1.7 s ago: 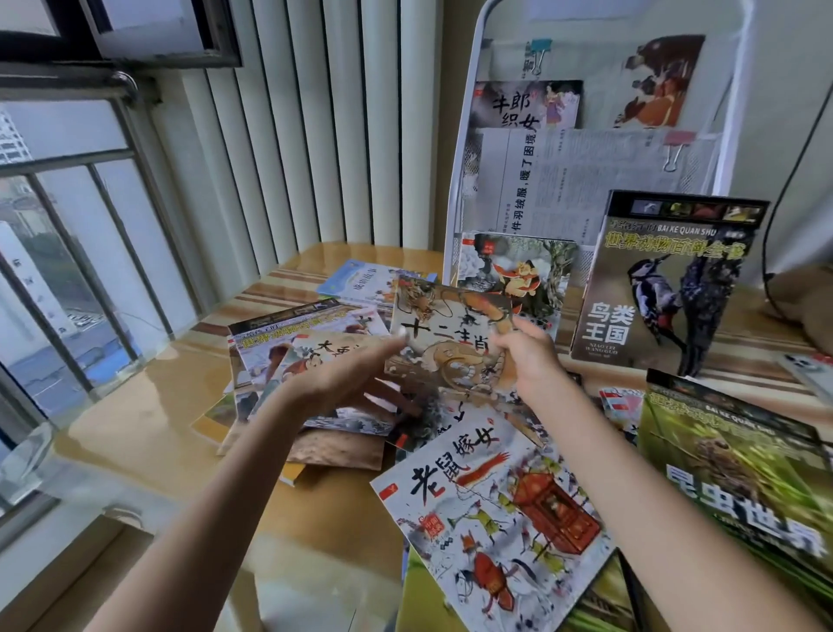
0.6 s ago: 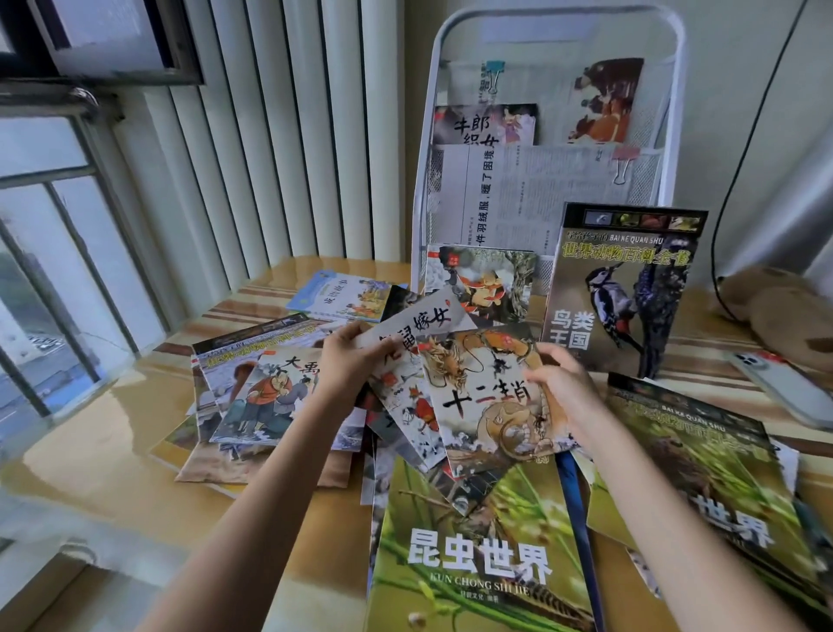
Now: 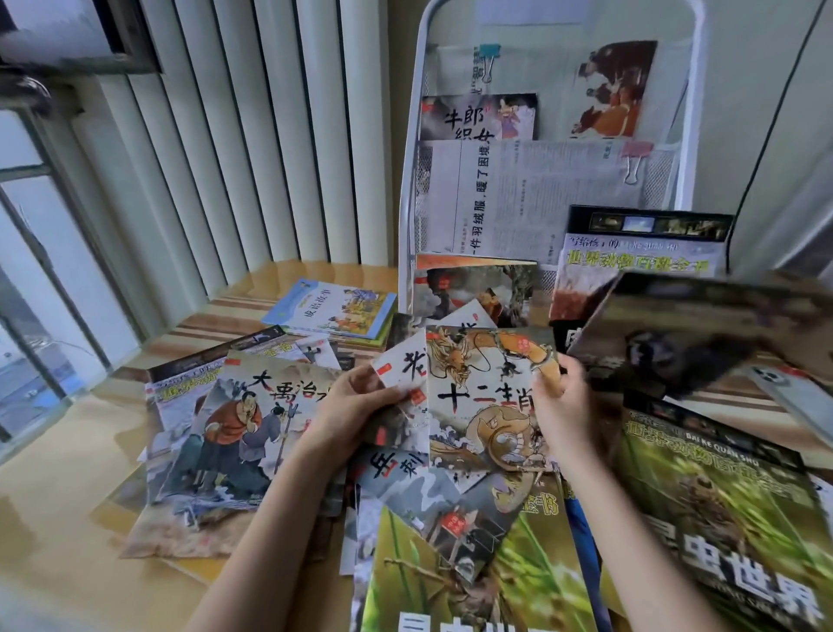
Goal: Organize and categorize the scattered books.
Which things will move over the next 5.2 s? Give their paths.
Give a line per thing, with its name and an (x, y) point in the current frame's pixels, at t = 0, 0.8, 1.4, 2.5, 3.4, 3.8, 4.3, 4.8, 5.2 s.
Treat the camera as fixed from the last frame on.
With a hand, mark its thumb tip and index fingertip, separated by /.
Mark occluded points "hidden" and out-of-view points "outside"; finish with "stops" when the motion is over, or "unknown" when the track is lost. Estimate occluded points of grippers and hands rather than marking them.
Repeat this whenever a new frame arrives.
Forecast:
zodiac storybook with tiger and dragon cover: (492, 401) (497, 388) (491, 377) (486, 382) (488, 360) (485, 363) (493, 339) (470, 322) (472, 317)
white mouse wedding storybook: (410, 384) (423, 358) (422, 338) (420, 331) (422, 296) (395, 322) hidden hidden hidden
dark gray illustrated storybook: (397, 437) (389, 383) (384, 373) (381, 385) (394, 363) hidden hidden hidden hidden
left hand: (410, 395)/(405, 376) (379, 386)/(369, 374) (378, 386)/(378, 347) (357, 347)/(367, 345) (397, 336)/(415, 344) (406, 328)/(411, 318) (424, 374)/(434, 351) (408, 351)/(407, 323) (491, 382)/(517, 359)
right hand: (536, 372)/(550, 352) (545, 373)/(544, 379) (534, 366)/(539, 371) (533, 367)/(541, 359) (530, 347)/(531, 344) (530, 343)/(546, 318) (538, 332)/(550, 315) (511, 348)/(538, 300) (541, 332)/(545, 300)

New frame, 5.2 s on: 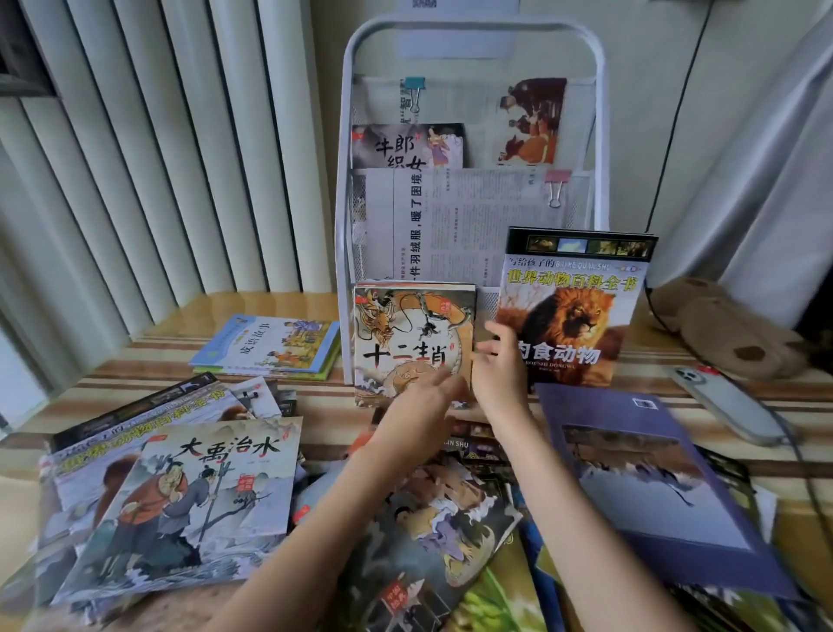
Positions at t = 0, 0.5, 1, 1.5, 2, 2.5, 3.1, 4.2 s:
bird encyclopedia with woodpecker cover: (647, 482) (643, 503) (646, 396) (571, 321) (566, 322) hidden hidden hidden
green insect encyclopedia: (688, 573) (688, 573) (688, 573) (692, 540) (687, 533) (643, 312) (604, 322) (649, 361)
bunch of storybooks with snail maiden cover: hidden hidden hidden hidden hidden (657, 507) (668, 529) (697, 567)
left hand: (438, 408)/(462, 382) (538, 456)/(582, 450) (520, 385)/(522, 388) (497, 335)/(490, 323) (575, 426)/(552, 422) (541, 285)/(516, 259) (537, 391)/(541, 321) (561, 457)/(554, 440)
right hand: (483, 353)/(484, 320) (615, 391)/(590, 373) (685, 417)/(668, 399) (599, 459)/(609, 403) (585, 441)/(621, 363) (628, 337)/(651, 346) (595, 434)/(607, 426) (587, 461)/(581, 440)

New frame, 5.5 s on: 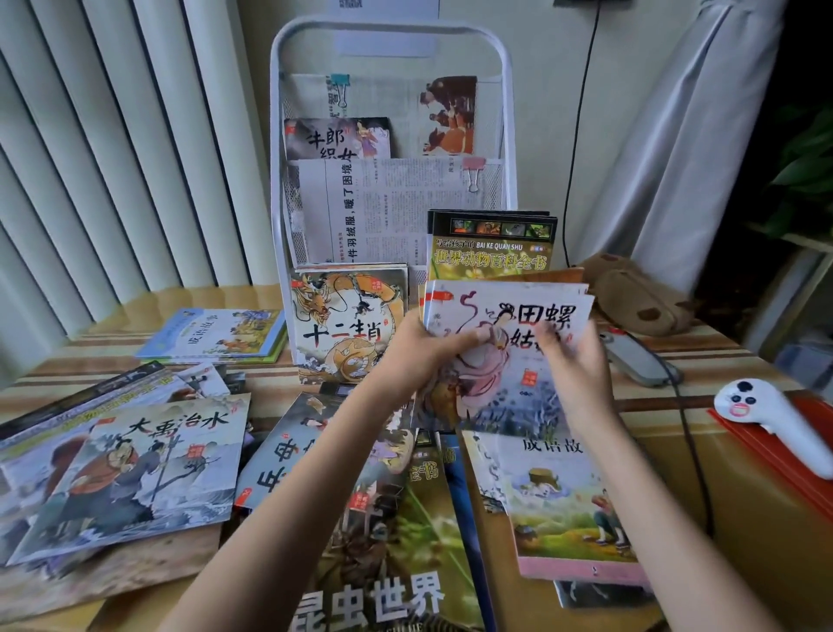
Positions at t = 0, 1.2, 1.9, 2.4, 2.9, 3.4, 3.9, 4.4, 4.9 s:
bunch of storybooks with snail maiden cover: (501, 358) (364, 424) (290, 431) (188, 404) (318, 368) (411, 285) (343, 319) (338, 326) (338, 326)
gray-blue Yue Fei storybook: (312, 456) (291, 458) hidden hidden hidden hidden hidden hidden hidden
Da Yu flood storybook with two figures: (141, 472) (141, 472) (188, 441) (183, 505) hidden hidden hidden hidden hidden
left hand: (487, 338)/(479, 323) (290, 362)/(290, 356) (189, 430)/(148, 413) (165, 382)/(130, 349) (305, 396)/(274, 357) (363, 393)/(369, 370) (345, 388)/(336, 370) (329, 399)/(336, 389) (270, 468)/(280, 429)
right hand: (536, 322)/(546, 305) (399, 394)/(398, 365) (333, 409)/(341, 387) (258, 381)/(293, 358) (361, 370)/(373, 362) (444, 310)/(447, 301) (383, 340)/(400, 328) (366, 421)/(382, 400) (362, 438)/(363, 416)

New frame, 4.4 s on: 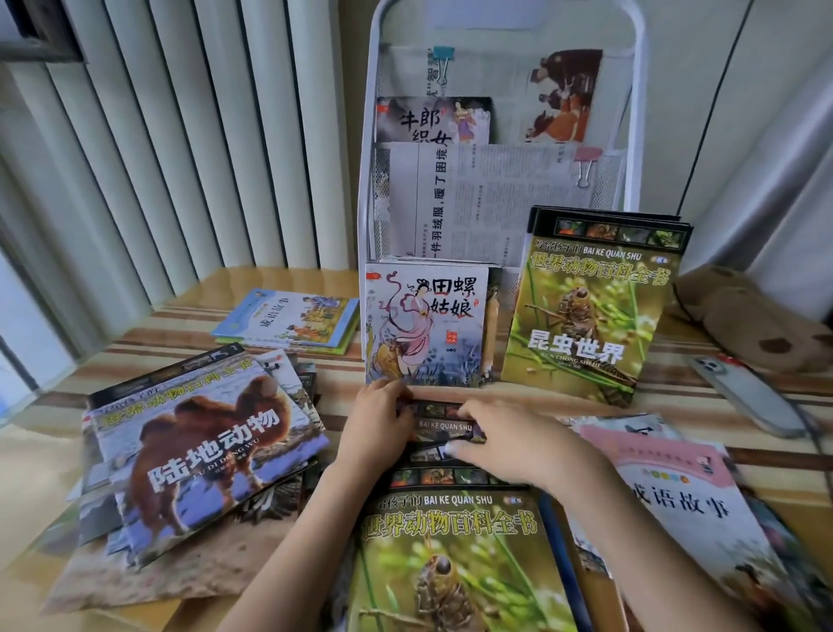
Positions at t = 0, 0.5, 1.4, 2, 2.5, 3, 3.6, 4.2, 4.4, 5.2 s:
bunch of encyclopedias with green insect cover: (456, 567) (456, 566) (458, 528) (443, 530) (468, 560) (506, 560) (447, 543) (470, 521) (464, 505) (424, 360)
green idiom storybook: hidden hidden (373, 462) (339, 492) (341, 510) (275, 438) (240, 451) (224, 458) (234, 459) (234, 459)
left hand: (400, 404)/(407, 392) (342, 476)/(353, 433) (370, 442)/(383, 414) (326, 443)/(304, 395) (342, 462)/(316, 389) (244, 403)/(221, 342) (248, 432)/(270, 372) (329, 416)/(332, 420) (373, 400)/(427, 428) (407, 400)/(366, 353)
right hand: (444, 438)/(458, 413) (439, 456)/(437, 428) (512, 451)/(500, 420) (522, 458)/(493, 434) (407, 558)/(400, 469) (433, 551)/(406, 493) (351, 493)/(366, 414) (434, 364)/(449, 373) (464, 343)/(477, 353) (471, 363)/(487, 308)

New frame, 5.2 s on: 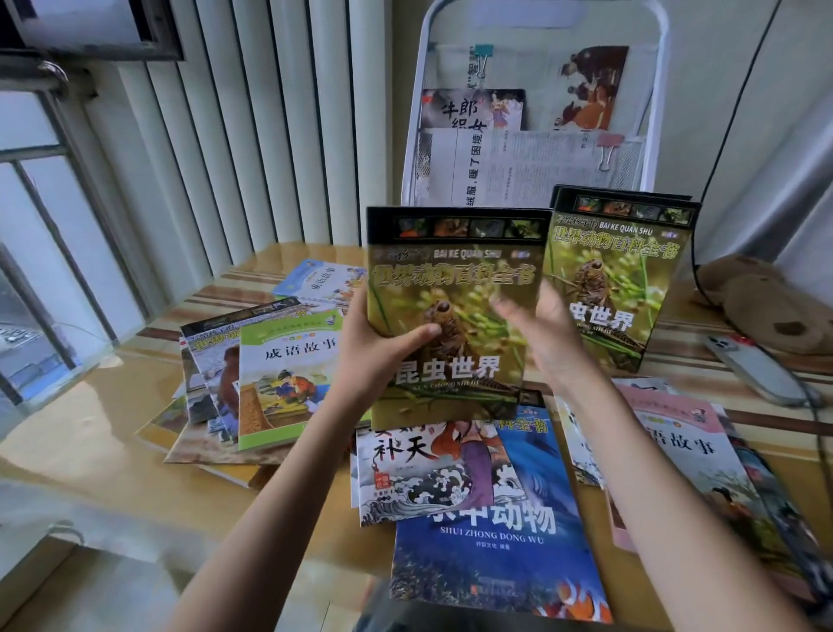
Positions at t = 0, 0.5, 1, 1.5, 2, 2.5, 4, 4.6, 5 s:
bunch of encyclopedias with green insect cover: (453, 313) (469, 286) (468, 269) (462, 269) (461, 268) (510, 244) (589, 283) stops
pink idiom storybook: (696, 482) (696, 482) (696, 482) (696, 482) (696, 482) (696, 482) (662, 499) (617, 440) (599, 434)
left hand: (438, 332)/(406, 296) (450, 318)/(425, 294) (425, 310)/(400, 266) (443, 333)/(394, 284) (437, 330)/(399, 285) (477, 301)/(435, 259) (559, 376)/(570, 341) (590, 412)/(571, 346) (562, 406)/(547, 351)
right hand: (491, 299)/(509, 269) (499, 311)/(509, 309) (484, 290)/(512, 277) (477, 299)/(523, 263) (477, 302)/(516, 273) (552, 265)/(558, 260) (689, 383)/(701, 374) (699, 414)/(700, 382) (718, 452)/(724, 423)

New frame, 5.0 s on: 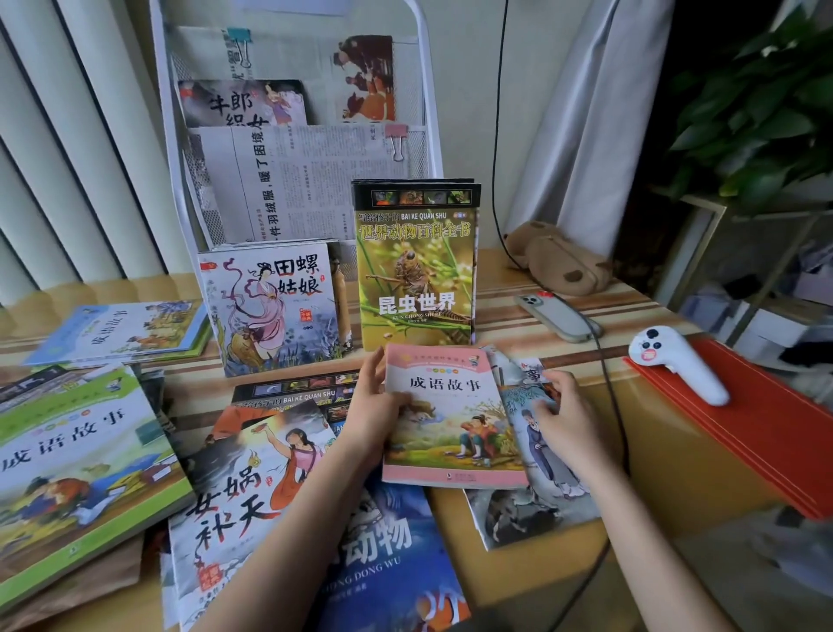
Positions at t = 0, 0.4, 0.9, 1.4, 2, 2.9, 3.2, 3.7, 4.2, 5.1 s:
green idiom storybook: (78, 476) (78, 476) (78, 476) (78, 476) (78, 476) outside (43, 283) (99, 317) (94, 331) (94, 331)
pink idiom storybook: (449, 414) (439, 394) (278, 300) (40, 321) (122, 324) (200, 318) stops
Nuwa storybook with goddess and waves: (258, 502) (258, 502) (258, 502) (258, 502) (258, 502) (258, 502) (258, 502) (258, 502) (283, 506) (330, 518)
blue aquatic animals encyclopedia: (391, 554) (391, 554) (391, 554) (391, 554) (391, 554) (391, 554) (391, 554) (391, 554) (391, 554) (384, 591)
left hand: (409, 401)/(387, 350) (397, 379)/(366, 330) (231, 300)/(179, 250) (33, 336)/(26, 344) (6, 362)/outside outside (31, 306)/(9, 311) (90, 343)/(92, 337) (225, 452)/(216, 415) (262, 443)/(277, 433)
right hand: (539, 400)/(539, 373) (498, 375)/(494, 369) (319, 301)/(322, 289) (75, 337)/(57, 290) (143, 347)/(145, 338) outside (103, 300)/(67, 286) (127, 341)/(123, 325) (265, 433)/(276, 377) (373, 432)/(367, 407)

